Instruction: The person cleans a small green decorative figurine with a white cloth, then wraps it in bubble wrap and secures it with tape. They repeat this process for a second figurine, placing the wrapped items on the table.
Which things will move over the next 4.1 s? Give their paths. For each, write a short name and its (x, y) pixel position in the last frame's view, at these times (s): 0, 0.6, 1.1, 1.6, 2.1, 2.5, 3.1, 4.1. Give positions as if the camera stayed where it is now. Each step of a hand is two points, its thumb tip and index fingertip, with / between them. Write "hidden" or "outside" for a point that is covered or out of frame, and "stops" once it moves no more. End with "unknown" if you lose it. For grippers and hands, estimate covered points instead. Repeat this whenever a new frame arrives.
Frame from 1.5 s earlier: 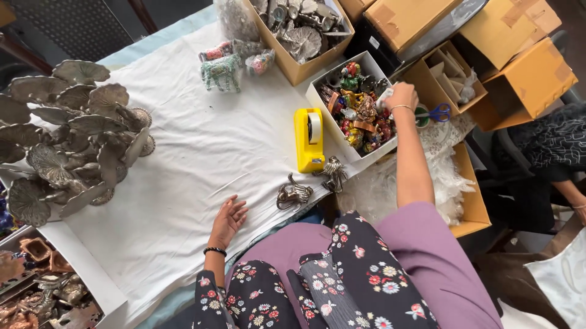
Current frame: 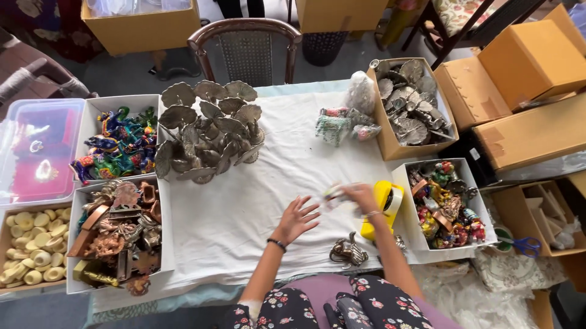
small red and green figurine: (331, 197) hidden hidden (301, 207) (300, 198) (308, 195) (301, 196) (302, 193)
small white cloth: (335, 190) hidden hidden (304, 189) (308, 183) (311, 178) (314, 187) (297, 194)
left hand: (298, 197)/(311, 197) (280, 194)/(292, 184) (289, 179)/(304, 184) (296, 194)/(301, 200) (296, 194)/(300, 194) (305, 181)/(312, 184) (288, 177)/(311, 180) (294, 183)/(304, 183)
right hand: (343, 189)/(341, 192) (280, 207)/(273, 193) (298, 186)/(298, 185) (304, 187)/(309, 192) (295, 208)/(296, 187) (312, 182)/(307, 193) (314, 191)/(313, 188) (307, 199)/(307, 192)

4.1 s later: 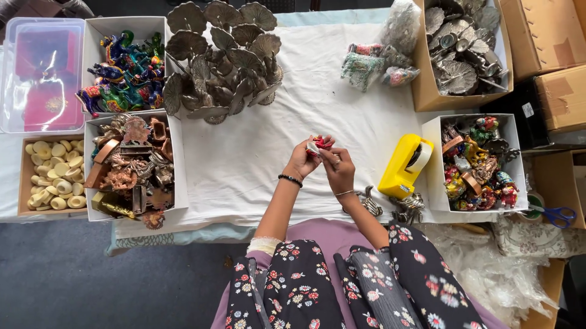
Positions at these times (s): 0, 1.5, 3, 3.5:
small red and green figurine: (320, 144) (311, 143) (305, 146) (317, 143)
small white cloth: (313, 148) (336, 154) (310, 142) (320, 128)
left hand: (311, 133)/(323, 134) (306, 127)/(316, 128) (296, 127)/(305, 136) (310, 127)/(305, 122)
right hand: (324, 154)/(324, 146) (335, 161)/(333, 153) (320, 151)/(313, 142) (324, 131)/(322, 128)

